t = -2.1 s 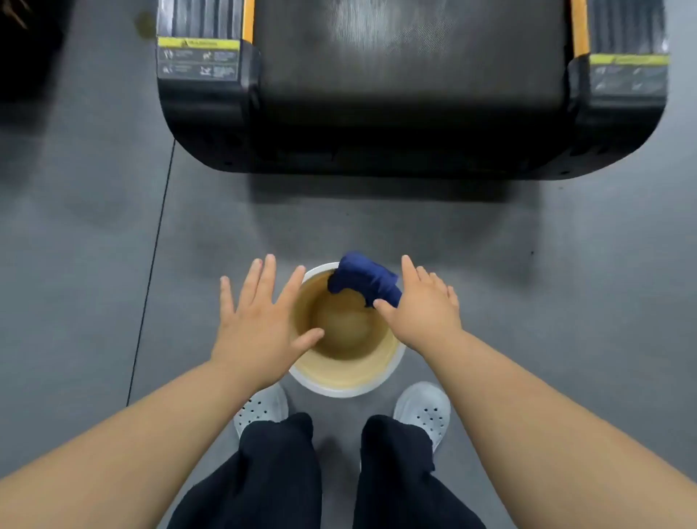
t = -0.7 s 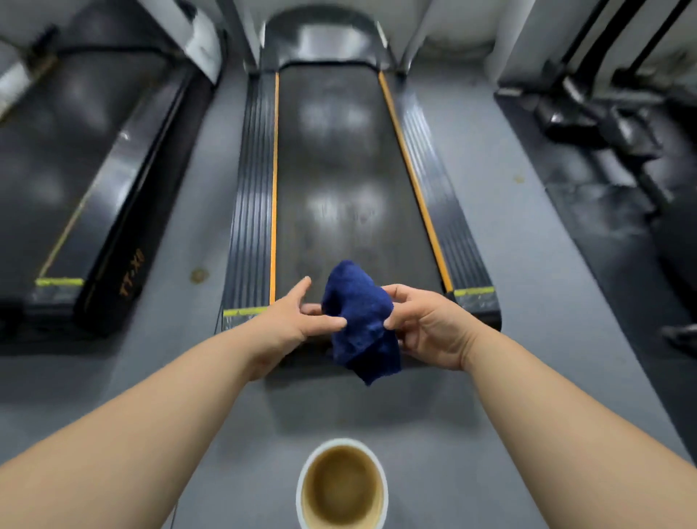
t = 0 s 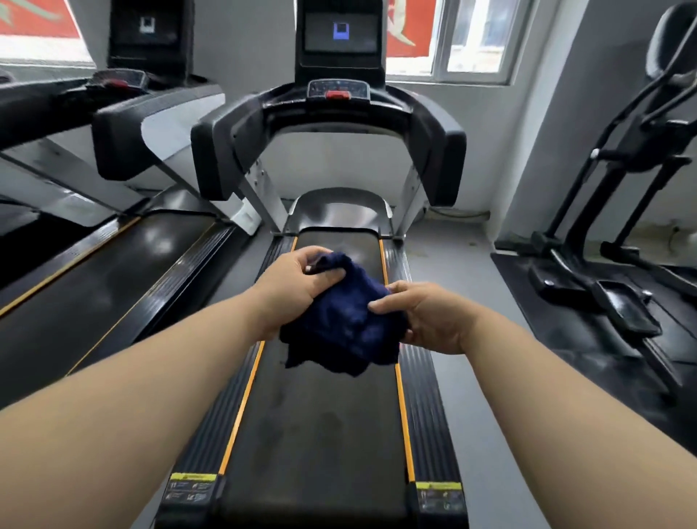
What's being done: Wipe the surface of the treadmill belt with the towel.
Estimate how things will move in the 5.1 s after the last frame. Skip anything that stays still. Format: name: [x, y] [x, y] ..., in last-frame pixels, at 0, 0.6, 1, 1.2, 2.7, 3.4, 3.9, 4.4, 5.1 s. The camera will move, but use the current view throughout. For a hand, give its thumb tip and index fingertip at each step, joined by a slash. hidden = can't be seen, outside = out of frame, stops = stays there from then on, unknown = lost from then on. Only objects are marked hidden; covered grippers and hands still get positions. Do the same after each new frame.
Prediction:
dark blue towel: [343, 316] [326, 237] [305, 156] [311, 141] [322, 224] [310, 232] [303, 237] [303, 234] [301, 241]
left hand: [341, 271]/[344, 265] [311, 217]/[309, 215] [295, 140]/[295, 143] [303, 126]/[303, 125] [302, 230]/[300, 227] [294, 246]/[294, 236] stops
right hand: [367, 312]/[364, 302] [333, 227]/[330, 222] [303, 145]/[301, 147] [314, 133]/[311, 130] [321, 221]/[320, 221] [313, 236]/[309, 231] [304, 238]/[301, 238] [308, 233]/[303, 232] [304, 242]/[299, 242]

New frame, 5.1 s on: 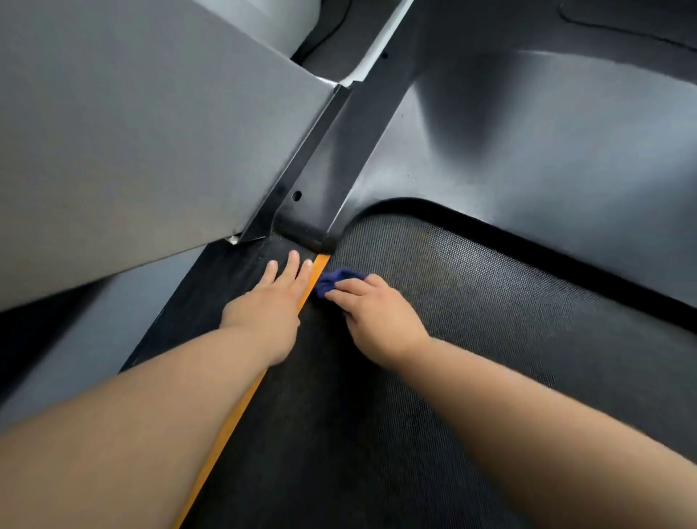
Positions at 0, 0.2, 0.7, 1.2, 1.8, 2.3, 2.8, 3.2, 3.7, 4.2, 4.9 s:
dark blue towel: [335, 284] [412, 216] [399, 221] [377, 243] [339, 285] [375, 294] [420, 289] [500, 328] [470, 269] [463, 251] [536, 285]
left hand: [295, 311]/[305, 250] [283, 315]/[306, 250] [281, 313]/[307, 252] [275, 312]/[303, 251] [272, 312]/[305, 249] [280, 323]/[307, 255] [384, 358]/[380, 314] [494, 292]/[475, 262] [457, 272]/[461, 255] [458, 275]/[460, 248] [521, 306]/[516, 296]
right hand: [344, 307]/[320, 292] [430, 230]/[416, 204] [411, 256]/[399, 221] [387, 276]/[374, 244] [353, 313]/[335, 279] [398, 327]/[380, 290] [435, 315]/[428, 283] [509, 326]/[521, 312] [544, 318]/[542, 299] [546, 325]/[554, 292] [550, 329]/[552, 292]

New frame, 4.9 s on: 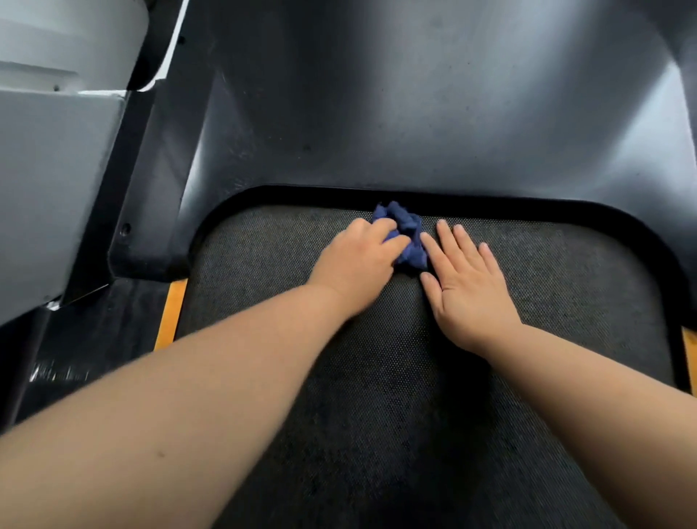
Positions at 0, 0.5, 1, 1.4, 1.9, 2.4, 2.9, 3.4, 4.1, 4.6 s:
dark blue towel: [401, 235] [414, 239] [410, 262] [427, 293] [414, 313] [392, 315] [363, 279] [334, 244] [480, 289] [528, 283]
left hand: [389, 262]/[391, 251] [391, 264]/[395, 256] [378, 281]/[389, 272] [412, 324]/[421, 313] [387, 344]/[402, 330] [355, 341]/[370, 322] [329, 305]/[336, 282] [314, 270]/[326, 253] [381, 304]/[375, 248] [369, 300]/[379, 239]
right hand: [424, 274]/[426, 234] [435, 275]/[441, 228] [458, 278]/[466, 230] [463, 278]/[467, 232] [461, 280]/[467, 236] [460, 282]/[466, 239] [461, 286]/[467, 243] [462, 288]/[466, 245] [403, 334]/[399, 306] [487, 306]/[478, 287]

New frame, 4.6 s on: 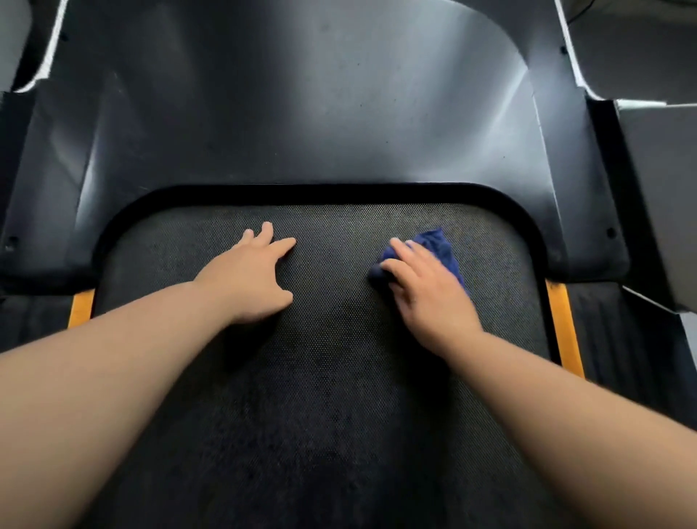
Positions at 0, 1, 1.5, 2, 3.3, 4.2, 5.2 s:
dark blue towel: [427, 257] [436, 220] [441, 213] [474, 220] [480, 218] [491, 214] [470, 215]
left hand: [288, 289]/[295, 231] [298, 309]/[281, 220] [298, 310]/[281, 220] [303, 307]/[281, 221] [347, 295]/[342, 214] stops
right hand: [396, 282]/[389, 266] [425, 237]/[427, 227] [428, 226]/[438, 212] [469, 237]/[477, 216] [490, 236]/[484, 208] [479, 233]/[492, 227] [459, 232]/[456, 214]

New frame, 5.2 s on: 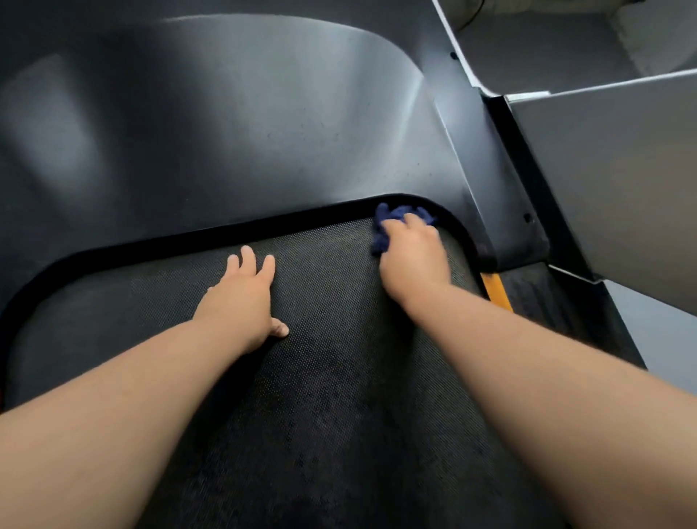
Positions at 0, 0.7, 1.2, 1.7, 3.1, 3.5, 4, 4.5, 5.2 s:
dark blue towel: [397, 225] [383, 245] [399, 252] [402, 268] [417, 271] [433, 262] [416, 283] [388, 317] [465, 303]
left hand: [291, 330]/[272, 248] [304, 348]/[288, 262] [300, 348]/[287, 260] [297, 350]/[291, 259] [291, 351]/[289, 263] [290, 353]/[268, 286] [268, 392]/[266, 305] [266, 394]/[264, 304] [270, 392]/[251, 308]
right hand: [390, 243]/[385, 225] [395, 273]/[376, 248] [409, 274]/[393, 244] [410, 292]/[399, 264] [418, 293]/[413, 272] [446, 277]/[441, 254] [410, 304]/[416, 279] [392, 339]/[388, 319] [479, 322]/[474, 301]

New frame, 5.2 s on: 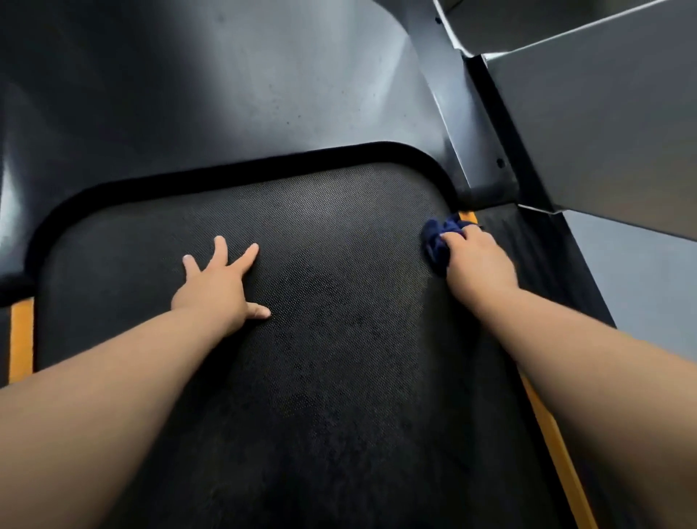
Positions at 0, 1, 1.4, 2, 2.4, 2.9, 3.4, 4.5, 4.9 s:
dark blue towel: [444, 239] [410, 220] [355, 212] [268, 231] [248, 216] [253, 244] [200, 253] [198, 307] [136, 285]
left hand: [271, 312]/[254, 240] [269, 316]/[254, 249] [213, 332]/[182, 258] [208, 329]/[179, 256] [209, 329]/[178, 254] [307, 276]/[302, 239] [228, 282]/[224, 269] [166, 318]/[196, 306] [142, 322]/[145, 278]
right hand: [455, 253]/[453, 238] [412, 242]/[406, 221] [356, 229]/[351, 210] [277, 259]/[266, 257] [260, 245]/[245, 238] [320, 251]/[315, 222] [310, 263]/[315, 225] [256, 283]/[257, 244] [255, 283]/[255, 243]

